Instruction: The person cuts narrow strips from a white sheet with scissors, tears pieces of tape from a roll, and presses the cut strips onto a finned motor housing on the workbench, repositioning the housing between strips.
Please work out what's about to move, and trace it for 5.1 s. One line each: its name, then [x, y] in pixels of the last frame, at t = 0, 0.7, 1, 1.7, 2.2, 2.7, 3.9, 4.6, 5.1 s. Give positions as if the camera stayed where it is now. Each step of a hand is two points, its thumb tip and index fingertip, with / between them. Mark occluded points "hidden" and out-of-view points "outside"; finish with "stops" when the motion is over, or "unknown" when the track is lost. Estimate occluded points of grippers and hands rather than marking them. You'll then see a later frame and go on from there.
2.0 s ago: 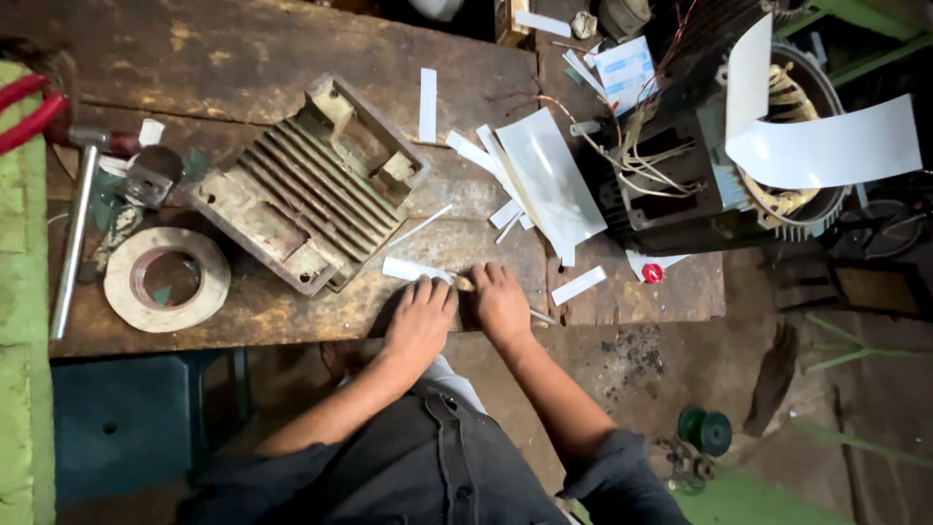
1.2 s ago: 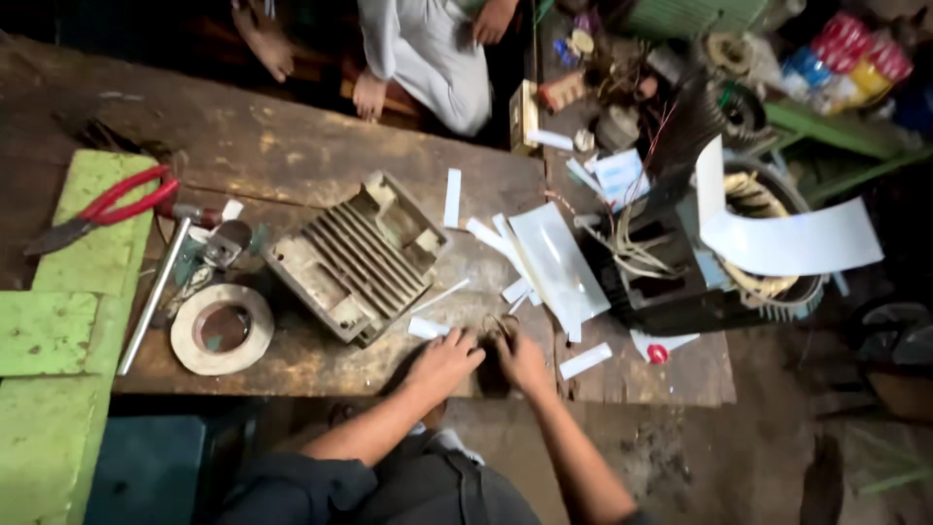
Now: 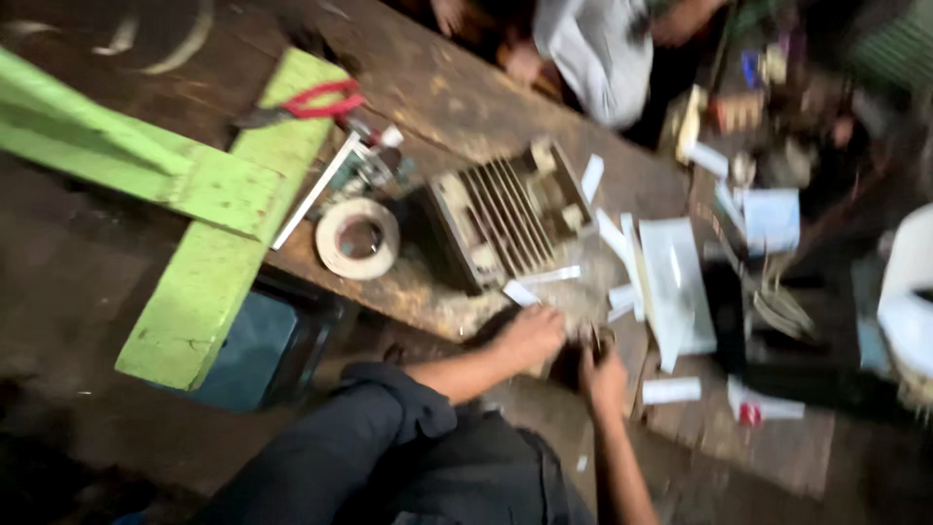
finned metal motor housing: [510, 216] [510, 216] [510, 216] [510, 216] [510, 216] [510, 216] [510, 216] [483, 211] [512, 250]
gold-handled scissors: [598, 350] [573, 356] [575, 341] [588, 323] [600, 335] stops
narrow white strip: [525, 296] [518, 307] [519, 304] [505, 313] [492, 321] hidden [481, 293] hidden hidden
left hand: [555, 338]/[555, 332] [526, 356]/[540, 329] [525, 357]/[541, 329] [534, 327]/[556, 313] [472, 319]/[468, 304] [419, 348]/[409, 330] [400, 335]/[390, 320] [357, 230]/[351, 187] [410, 313]/[416, 283]
right hand: [584, 338]/[602, 328] [562, 340]/[568, 329] [557, 337]/[562, 324] [571, 334]/[599, 319] [492, 331]/[504, 311] [476, 275]/[481, 271] [475, 298]/[485, 291] [473, 287]/[481, 280] [560, 308]/[546, 303]

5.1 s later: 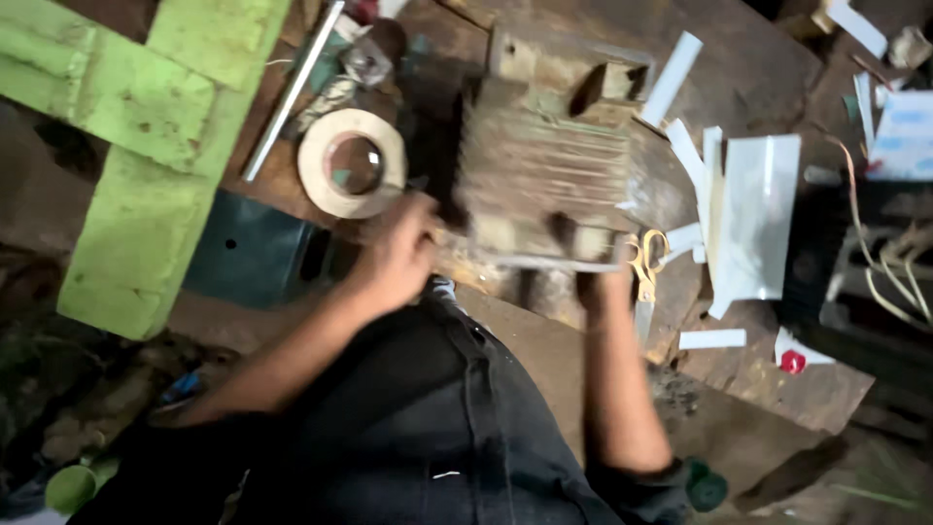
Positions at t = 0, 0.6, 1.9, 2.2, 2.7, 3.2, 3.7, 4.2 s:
finned metal motor housing: [551, 157] [628, 207] [554, 136] [593, 137] [538, 133] [473, 150] [496, 180] [496, 180]
narrow white strip: [682, 238] [682, 238] [682, 238] [673, 255] [659, 284] [600, 292] [581, 320] [618, 349]
left hand: [424, 239]/[430, 204] [499, 228]/[495, 216] [407, 81]/[387, 53] [620, 118]/[592, 93] [487, 151]/[473, 148] [415, 193]/[418, 187] [466, 217]/[452, 191] [598, 332]/[608, 320]
right hand: [599, 224]/[583, 214] [706, 214]/[686, 201] [661, 246]/[678, 214] [665, 226]/[664, 206] [691, 298]/[709, 279] [636, 300]/[640, 284] [627, 314]/[633, 295] [622, 364]/[632, 356]

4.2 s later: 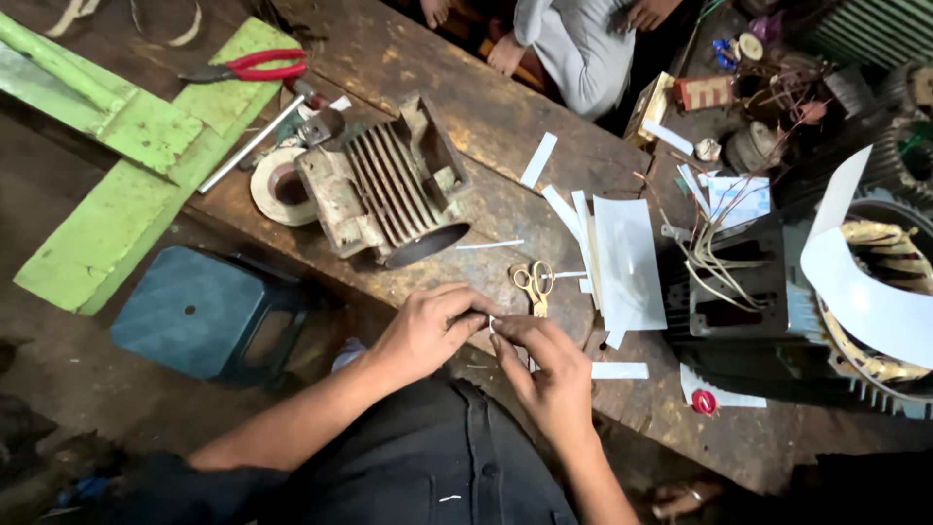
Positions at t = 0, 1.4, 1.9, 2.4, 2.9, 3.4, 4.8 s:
gold-handled scissors: [536, 296] [536, 296] [536, 296] [536, 296] [536, 296] [536, 296] [513, 330]
narrow white strip: [491, 322] [500, 313] [488, 318] [492, 324] [487, 313] hidden [461, 294]
left hand: [481, 319]/[489, 308] [483, 334]/[496, 291] [472, 316]/[465, 280] [488, 318]/[488, 310] [487, 313]/[492, 303] [495, 308]/[499, 303] [467, 338]/[480, 322]
right hand: [499, 340]/[504, 328] [512, 327]/[519, 310] [524, 341]/[532, 327] [497, 336]/[504, 327] [502, 329]/[506, 325] [514, 330]/[523, 327] [512, 323]/[514, 310]

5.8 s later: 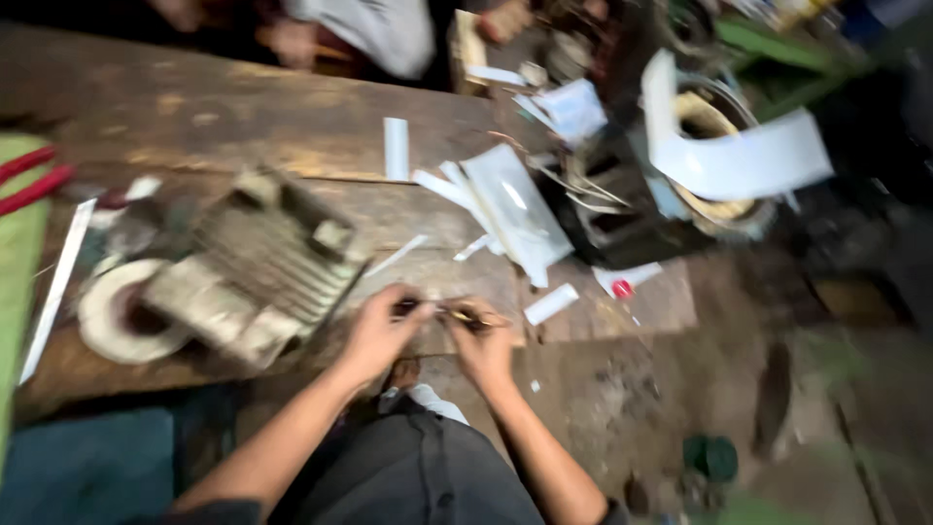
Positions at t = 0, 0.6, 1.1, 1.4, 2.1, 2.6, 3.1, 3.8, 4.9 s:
gold-handled scissors: [469, 318] [451, 309] [455, 304] [448, 318] [467, 281] stops
narrow white strip: [434, 305] [392, 294] [392, 293] [392, 292] [360, 305] [333, 315] [336, 316] [342, 318] hidden
left hand: [432, 309]/[428, 302] [424, 337]/[422, 321] [420, 341]/[423, 308] [414, 338]/[419, 317] [399, 296]/[394, 288] [288, 385]/[280, 371] [254, 412]/[245, 401] [245, 418]/[236, 411] [124, 232]/[160, 236]
right hand: [444, 316]/[447, 310] [448, 317]/[460, 303] [438, 303]/[445, 296] [445, 311]/[444, 301] [410, 323]/[419, 287] [331, 318]/[336, 307] [324, 303]/[328, 300] [338, 325]/[345, 314] [331, 334]/[328, 316]

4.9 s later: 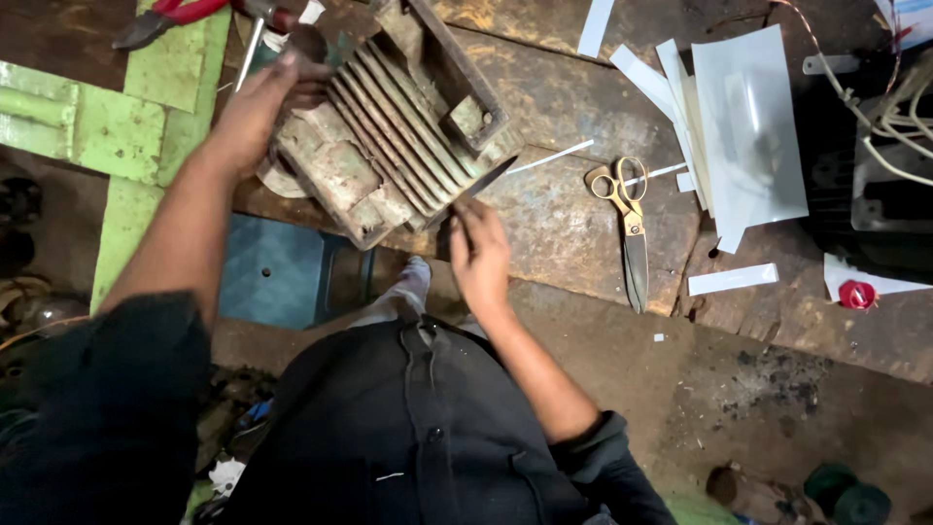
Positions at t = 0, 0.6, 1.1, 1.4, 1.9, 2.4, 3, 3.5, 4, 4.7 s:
finned metal motor housing: [394, 124] [395, 130] [388, 131] [395, 122] [407, 113] [501, 73] [522, 82] [502, 115] [495, 106] [467, 94]
narrow white strip: [685, 181] [685, 181] [685, 181] hidden hidden hidden hidden [759, 159] [744, 200] [572, 247]
left hand: [290, 59]/[325, 71] [337, 63]/[359, 88] [335, 58]/[350, 77] [253, 59]/[265, 64] [373, 198]/[365, 178] [505, 86]/[462, 82] [531, 109]/[501, 119] [577, 111]/[535, 99] [623, 18]/[586, 20] [587, 218]/[584, 196]
right hand: [457, 222]/[459, 202] [452, 243]/[453, 209] [460, 238]/[465, 209] [669, 192]/[681, 176] [680, 161]/[693, 148] [694, 133]/[695, 134] [691, 123]/[697, 93] [790, 115]/[809, 114] [784, 168]/[806, 167] [619, 241]/[623, 233]

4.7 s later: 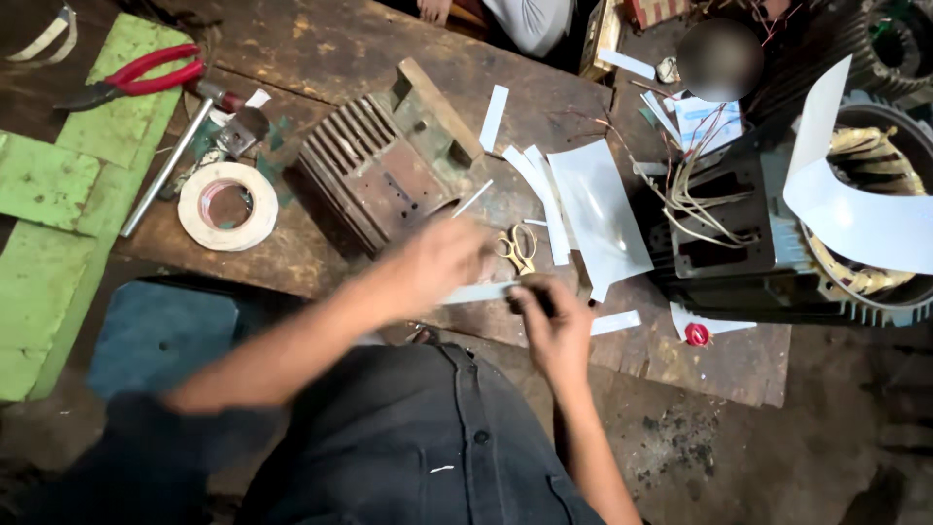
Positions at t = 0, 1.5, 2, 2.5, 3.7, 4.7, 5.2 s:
gold-handled scissors: [520, 258] [520, 258] [520, 258] [520, 258] [523, 264] [506, 296] [523, 311]
narrow white strip: [478, 292] [438, 318] [449, 327] [436, 337] hidden [453, 266] [436, 270]
left hand: [488, 267]/[485, 251] [436, 312]/[434, 301] [428, 331]/[428, 292] [441, 331]/[443, 323] [496, 271]/[498, 265] [468, 318]/[479, 291] [477, 304]/[499, 296]
right hand: [517, 290]/[520, 284] [461, 317]/[463, 314] [486, 324]/[490, 312] [449, 353]/[457, 343] [501, 284]/[519, 268] [491, 293]/[498, 282] [501, 277]/[496, 291]

